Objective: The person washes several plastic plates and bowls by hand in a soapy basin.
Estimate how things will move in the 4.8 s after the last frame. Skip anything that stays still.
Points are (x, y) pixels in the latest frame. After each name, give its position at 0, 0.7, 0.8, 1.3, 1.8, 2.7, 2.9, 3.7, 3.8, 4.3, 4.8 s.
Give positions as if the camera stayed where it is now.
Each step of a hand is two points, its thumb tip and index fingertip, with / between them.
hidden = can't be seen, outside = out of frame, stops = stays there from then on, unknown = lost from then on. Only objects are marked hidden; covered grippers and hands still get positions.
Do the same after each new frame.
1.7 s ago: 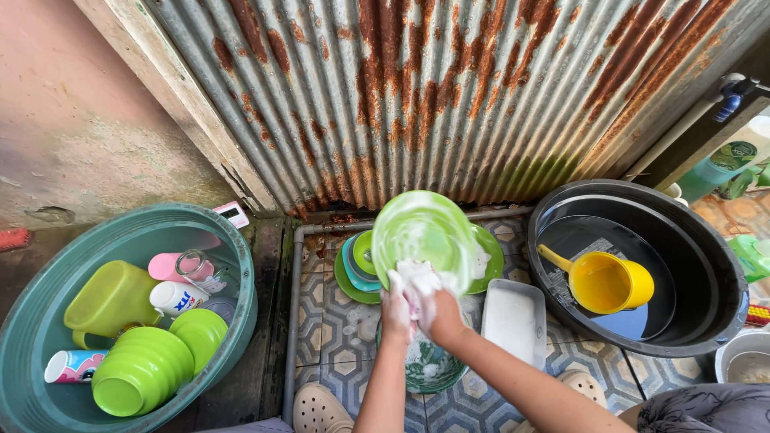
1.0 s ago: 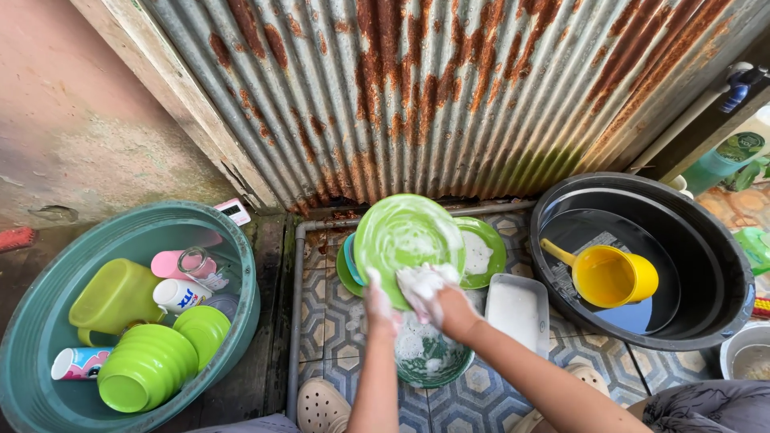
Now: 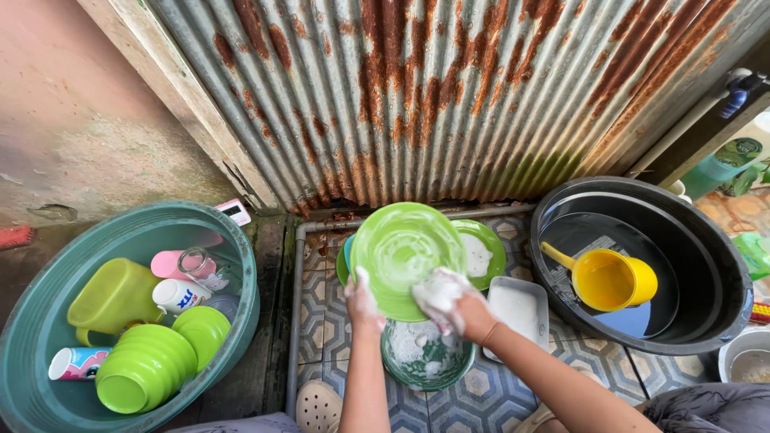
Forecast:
green plastic plate: (408, 260) (413, 253) (417, 257) (437, 272) (408, 274) (455, 277) (442, 279) (399, 264) (423, 266) (423, 267) (436, 273)
foamy pink sponge: (438, 295) (429, 291) (450, 258) (463, 228) (433, 283) (428, 257) (448, 224) (431, 269) (406, 272) (410, 255) (416, 235)
left hand: (354, 267)/(363, 263) (368, 271)/(380, 262) (372, 270)/(387, 263) (387, 271)/(403, 263) (360, 262)/(380, 265) (406, 278)/(413, 272) (402, 284)/(396, 262) (358, 268)/(373, 254) (373, 270)/(389, 259) (376, 271)/(385, 263) (404, 267)/(403, 269)
right hand: (430, 314)/(415, 293) (419, 320)/(405, 288) (422, 296)/(417, 253) (447, 257)/(436, 221) (426, 301)/(403, 279) (405, 267)/(417, 246) (428, 235)/(426, 231) (420, 267)/(422, 258) (390, 285)/(385, 258) (402, 267)/(403, 245) (403, 239)/(403, 221)

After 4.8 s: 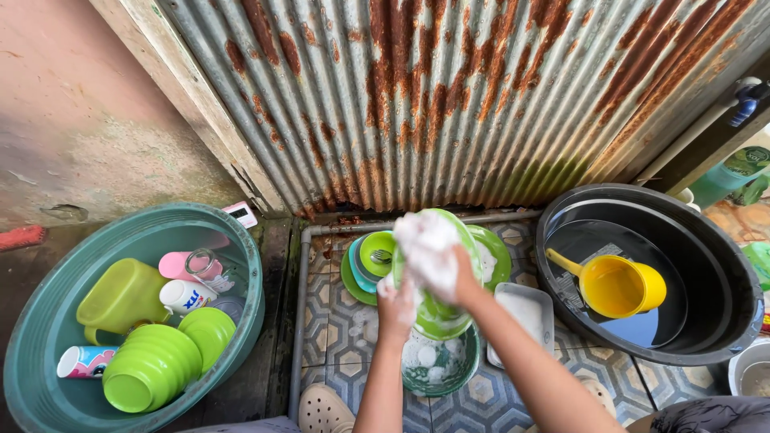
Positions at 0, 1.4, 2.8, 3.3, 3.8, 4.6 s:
green plastic plate: (440, 277) (457, 292) (459, 290) (451, 292) (448, 271) (412, 269)
foamy pink sponge: (421, 238) (437, 253) (434, 247) (455, 223) (484, 219) (465, 251)
left hand: (409, 270)/(407, 272) (457, 296)/(445, 271) (456, 292)/(447, 266) (452, 296)/(444, 278) (437, 281)/(434, 274) (367, 267)/(382, 257)
right hand: (408, 242)/(408, 224) (428, 270)/(428, 254) (423, 271)/(418, 248) (442, 239)/(444, 241) (473, 212)/(463, 207) (449, 254)/(456, 252)

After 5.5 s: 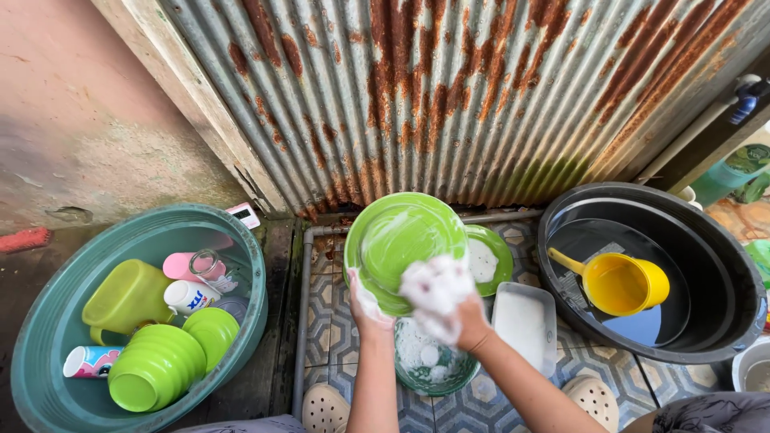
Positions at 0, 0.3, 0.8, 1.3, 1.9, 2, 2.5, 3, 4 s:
green plastic plate: (405, 253) (431, 272) (425, 260) (427, 258) (410, 316) (416, 330) (420, 333) (443, 372) (443, 372)
green plastic plate: (481, 260) (481, 260) (481, 260) (481, 260) (481, 260) (481, 260) (481, 260) (481, 260) (487, 192)
foamy pink sponge: (433, 286) (462, 220) (423, 290) (447, 256) (482, 308) (509, 304) (505, 313) (502, 333) (501, 331)
left hand: (350, 272)/(371, 251) (378, 269)/(385, 277) (377, 275)/(395, 263) (378, 269)/(391, 256) (373, 303)/(374, 297) (378, 311)/(378, 308) (388, 314)/(380, 300) (409, 282)/(404, 279) (429, 265)/(422, 265)
right hand: (417, 311)/(405, 286) (454, 235)/(451, 202) (417, 317)/(406, 295) (437, 287)/(434, 258) (477, 327)/(459, 302) (491, 315)/(485, 286) (503, 328)/(510, 314) (493, 345)/(497, 332) (485, 344)/(492, 320)

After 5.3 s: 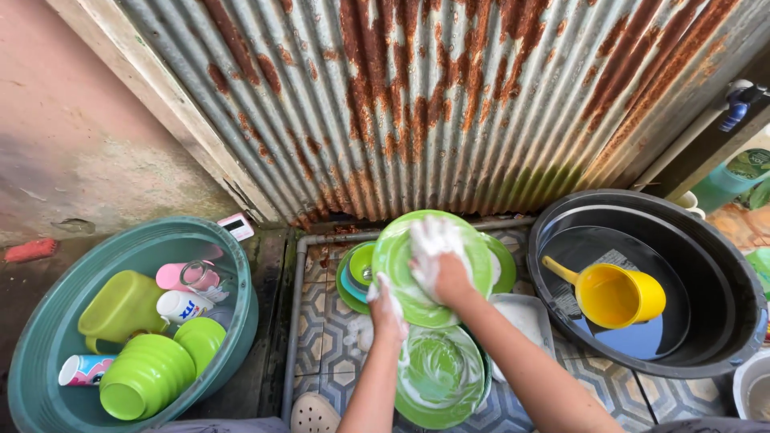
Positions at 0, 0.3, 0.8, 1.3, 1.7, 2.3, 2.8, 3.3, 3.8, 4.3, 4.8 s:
green plastic plate: (432, 267) (383, 281) (415, 273) (432, 268) (420, 258) (383, 245) (391, 242) (403, 247) (375, 237) (380, 228) (394, 231)
foamy pink sponge: (433, 244) (433, 257) (436, 248) (430, 273) (427, 255) (412, 305) (417, 286) (403, 300) (428, 294) (424, 279) (408, 290)
left hand: (380, 275)/(384, 270) (363, 275)/(369, 271) (385, 278)/(394, 274) (395, 284)/(397, 277) (388, 279)/(399, 274) (359, 282)/(368, 276) (369, 282)/(377, 276) (372, 275)/(379, 270) (352, 269)/(367, 263) (368, 263)/(378, 259) (379, 271)/(387, 265)
right hand: (409, 266)/(408, 231) (410, 286)/(404, 253) (416, 269)/(415, 238) (422, 283)/(430, 282) (414, 279)/(418, 260) (404, 325)/(393, 297) (415, 326)/(397, 284) (404, 322)/(394, 283) (423, 325)/(402, 303) (423, 315)/(407, 277) (414, 309)/(408, 287)

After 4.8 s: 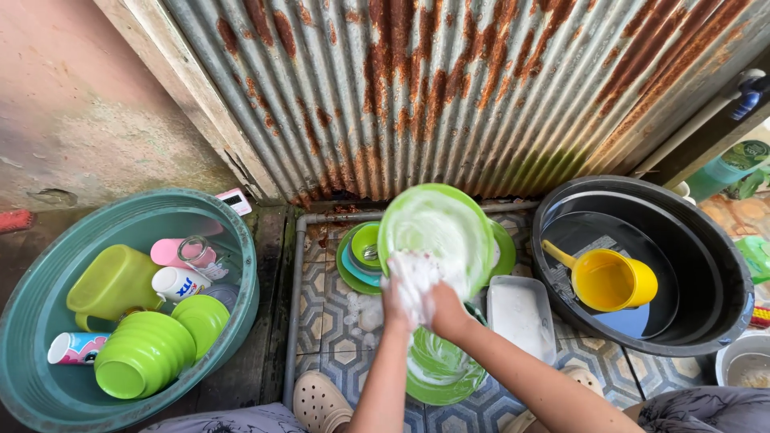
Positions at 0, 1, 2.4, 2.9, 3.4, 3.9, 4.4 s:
green plastic plate: (436, 244) (410, 246) (409, 254) (441, 257) (451, 264) (446, 265) (437, 259)
foamy pink sponge: (415, 280) (441, 272) (442, 284) (450, 238) (430, 243) (414, 271) (422, 283)
left hand: (386, 261)/(394, 254) (370, 256)/(383, 255) (364, 259)/(372, 258) (390, 264)/(398, 258) (394, 263)/(409, 252) (388, 265)/(404, 251) (376, 262)/(398, 250)
right hand: (421, 300)/(415, 277) (436, 304)/(419, 275) (433, 316)/(414, 283) (422, 263)/(434, 229) (417, 268)/(436, 275) (417, 284)/(412, 259) (417, 299)/(403, 270)

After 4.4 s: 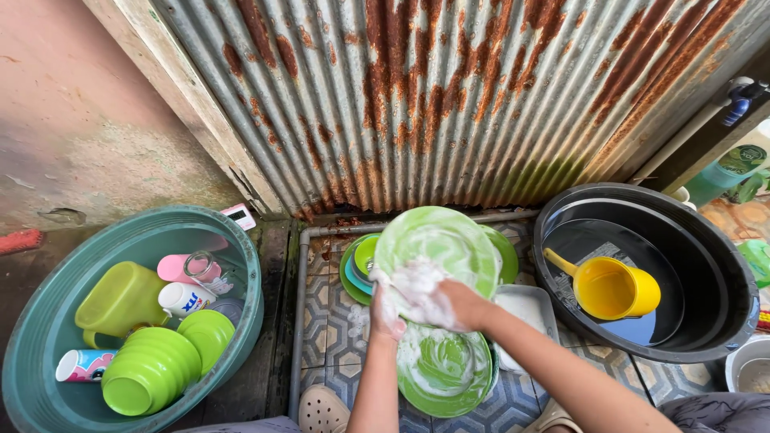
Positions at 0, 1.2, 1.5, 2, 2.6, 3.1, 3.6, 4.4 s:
green plastic plate: (436, 265) (461, 283) (436, 272) (405, 262) (445, 275) (443, 269) (444, 281) (455, 292)
foamy pink sponge: (421, 289) (432, 275) (451, 238) (444, 279) (418, 268) (416, 260) (459, 222) (443, 245)
left hand: (375, 270)/(397, 257) (427, 284)/(429, 274) (404, 270)/(414, 268) (364, 267)/(384, 258) (392, 270)/(409, 265) (391, 263)/(409, 264) (447, 292)/(440, 272) (450, 295)/(443, 270)
right hand: (417, 305)/(403, 276) (412, 282)/(420, 264) (421, 250)/(436, 220) (442, 277)/(438, 252) (404, 277)/(414, 272) (402, 271)/(399, 251) (440, 210)/(432, 208) (428, 262)/(429, 246)

